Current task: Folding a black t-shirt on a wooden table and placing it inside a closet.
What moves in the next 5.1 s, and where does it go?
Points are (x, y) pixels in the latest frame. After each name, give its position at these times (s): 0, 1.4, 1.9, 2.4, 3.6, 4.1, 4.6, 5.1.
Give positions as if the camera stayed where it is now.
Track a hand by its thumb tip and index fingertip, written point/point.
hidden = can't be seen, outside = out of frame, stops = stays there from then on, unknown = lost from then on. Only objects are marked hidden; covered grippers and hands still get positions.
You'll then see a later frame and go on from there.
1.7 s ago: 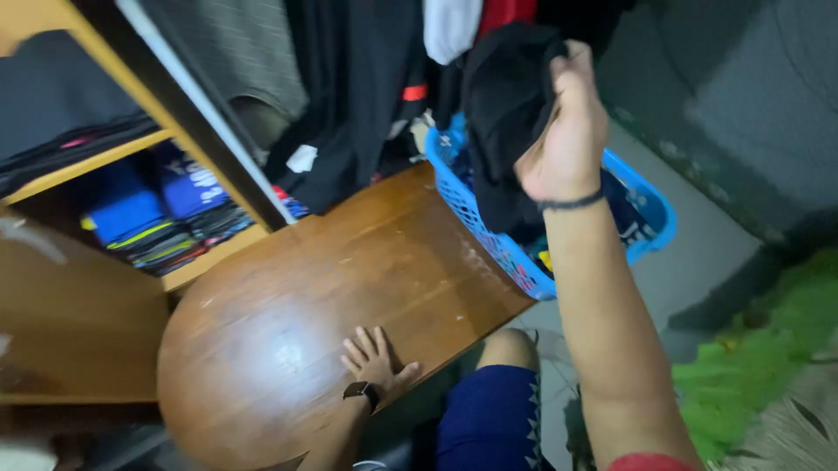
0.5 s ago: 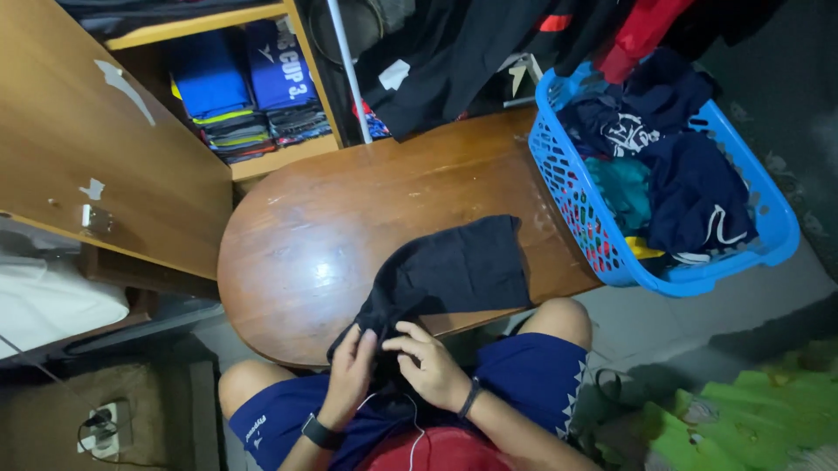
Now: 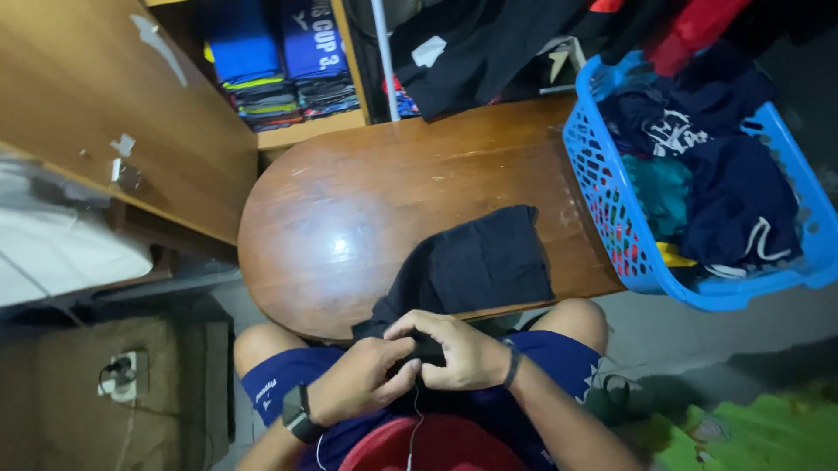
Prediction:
black t-shirt with round print: (458, 279) (416, 306) (439, 306) (420, 290) (418, 296) (425, 327) (503, 330) (477, 312)
left hand: (419, 366)/(400, 374) (334, 293)/(332, 293) (393, 292)/(416, 281) (314, 249)/(323, 254) (356, 297)/(356, 286) (376, 303)/(377, 278) (324, 297)/(336, 280) (200, 290)/(208, 282)
right hand: (422, 366)/(387, 338) (437, 311)/(458, 320) (465, 322)/(458, 317) (510, 268)/(511, 250) (483, 280)/(481, 268) (488, 321)/(491, 321) (730, 265)/(721, 270) (722, 269)/(720, 262)

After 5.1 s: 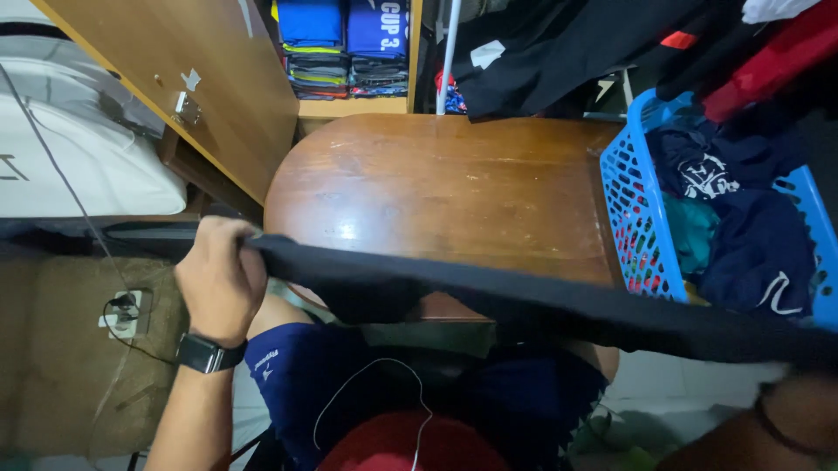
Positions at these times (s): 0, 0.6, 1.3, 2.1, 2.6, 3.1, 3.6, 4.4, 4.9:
black t-shirt with round print: (511, 307) (480, 370) (437, 236) (438, 243) (438, 243) (438, 243) (444, 241) stops
left hand: (242, 237)/(253, 230) (210, 309)/(230, 289) (374, 251)/(350, 226) (420, 285)/(416, 252) (408, 247)/(402, 220) (356, 209)/(353, 183) (532, 241)/(522, 216) (532, 212)/(535, 184) (520, 155)/(532, 131)
right hand: (747, 309)/(745, 303) (730, 318)/(736, 305) (522, 232)/(534, 221) (490, 280)/(507, 256) (495, 260)/(511, 235) (520, 258)/(540, 236) (524, 260)/(543, 236) (528, 260)/(548, 236) (528, 261)/(549, 239)

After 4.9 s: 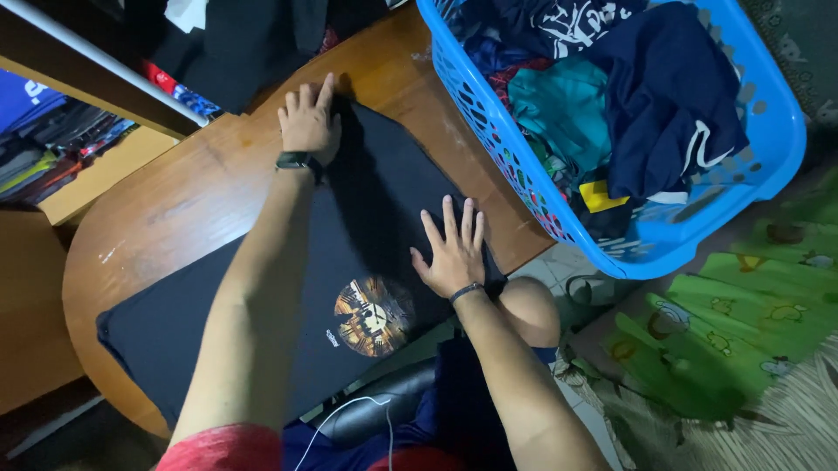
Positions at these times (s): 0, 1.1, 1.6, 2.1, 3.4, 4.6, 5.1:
black t-shirt with round print: (308, 281) (313, 282) (313, 282) (313, 282) (335, 278) (291, 293) (305, 284)
left hand: (337, 115)/(331, 73) (362, 107)/(353, 75) (343, 188)/(317, 154) (178, 309)/(153, 285) (106, 303)/(103, 299) (109, 297)/(97, 274) (109, 288)/(98, 288)
right hand: (414, 251)/(424, 210) (417, 251)/(425, 211) (412, 248)/(423, 210) (412, 252)/(422, 209) (415, 244)/(430, 205) (338, 149)/(340, 110) (368, 121)/(376, 110)

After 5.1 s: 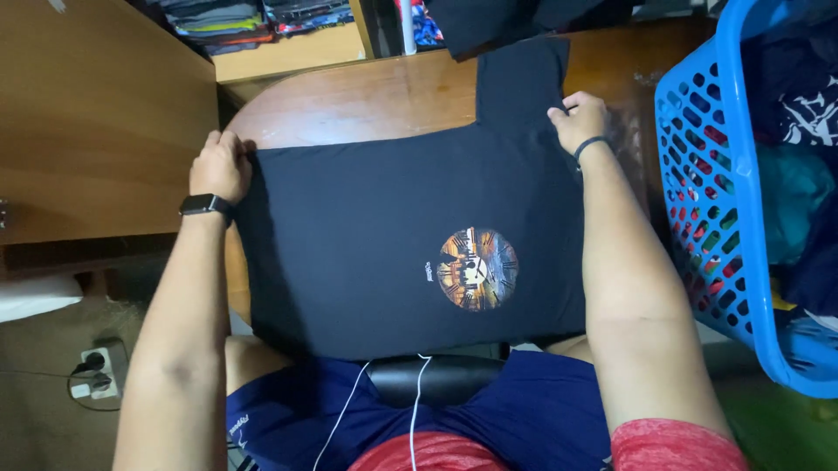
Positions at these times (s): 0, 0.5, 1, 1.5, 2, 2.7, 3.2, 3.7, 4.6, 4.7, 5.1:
black t-shirt with round print: (412, 235) (434, 255) (434, 271) (431, 277) (430, 274) stops
left hand: (245, 159)/(238, 155) (236, 239)/(234, 231) (263, 303)/(261, 297) (367, 302)/(370, 290) (480, 275)/(501, 275) (498, 274)/(518, 274) (517, 275)/(531, 274) (515, 272)/(537, 223) (525, 353)/(522, 341) (517, 335)/(513, 323) (414, 265)/(409, 239)
right hand: (550, 110)/(562, 104) (611, 186)/(613, 172) (592, 250)/(603, 242) (591, 256)/(588, 224) (581, 259)/(591, 229) (582, 255)/(597, 224) (592, 276)/(593, 244) (590, 297)/(566, 281) (581, 324)/(576, 321) (575, 337)/(571, 338) (558, 342)/(557, 333)

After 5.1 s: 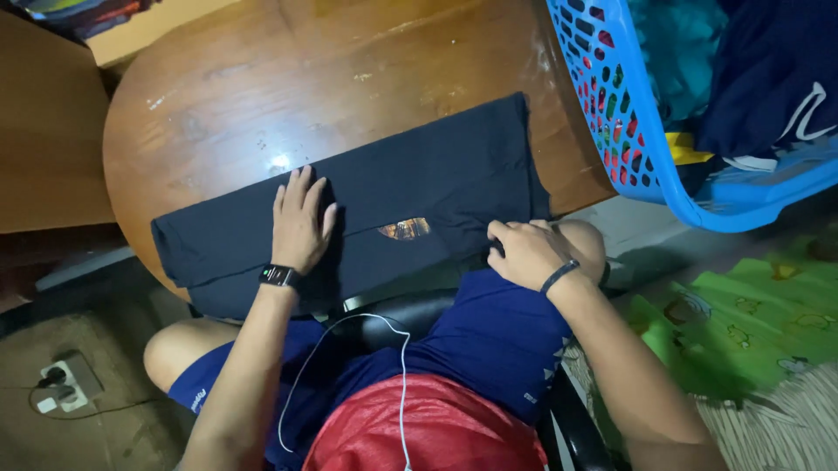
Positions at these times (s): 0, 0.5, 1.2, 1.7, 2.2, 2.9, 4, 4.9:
black t-shirt with round print: (360, 213) (379, 221) (372, 222) (364, 223) (361, 216) (349, 200) (354, 200) (345, 200)
left hand: (334, 205)/(323, 180) (210, 217)/(201, 215) (189, 215)/(157, 215) (161, 216)/(161, 208) (161, 203)/(158, 200) (437, 233)/(446, 224) (400, 158)/(395, 140) (217, 201)/(192, 162)
right hand: (492, 251)/(492, 243) (489, 145)/(500, 122) (518, 107)/(521, 93) (528, 104)/(522, 95) (526, 89)/(515, 87) (515, 225)/(508, 195) (473, 190)/(485, 172) (438, 133)/(457, 78)

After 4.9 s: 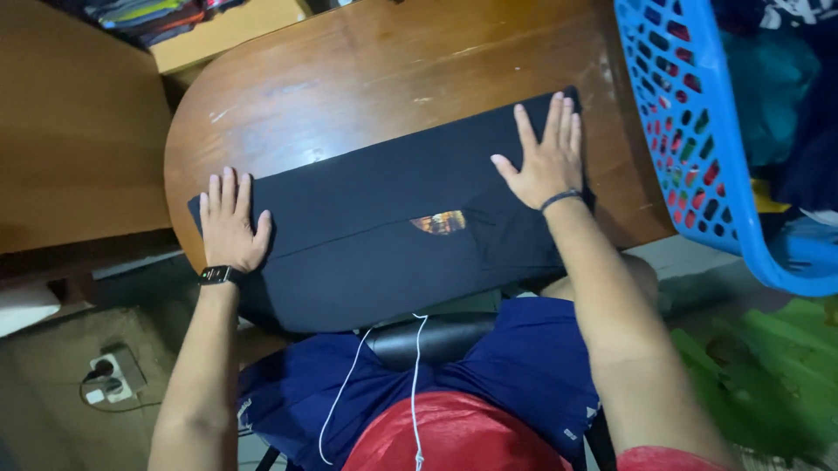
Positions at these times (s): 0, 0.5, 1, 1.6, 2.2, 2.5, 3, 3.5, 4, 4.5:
black t-shirt with round print: (397, 217) (397, 217) (397, 217) (397, 217) (402, 223) (402, 225) (402, 227) (408, 230) (398, 224) (401, 223)
left hand: (269, 213)/(248, 173) (251, 213)/(228, 171) (355, 191)/(300, 171) (264, 221)/(222, 205) (486, 271)/(492, 258) (477, 270)/(479, 264) (486, 272)/(497, 264) (480, 197)/(481, 184) (452, 168)/(451, 147) (514, 193)/(514, 153)
right hand: (495, 160)/(520, 106) (492, 153)/(520, 105) (430, 173)/(425, 136) (503, 155)/(533, 105) (545, 274)/(549, 254) (561, 273)/(554, 259) (568, 270)/(557, 259) (572, 175)/(581, 171) (553, 139)/(562, 105) (538, 133)/(548, 106)

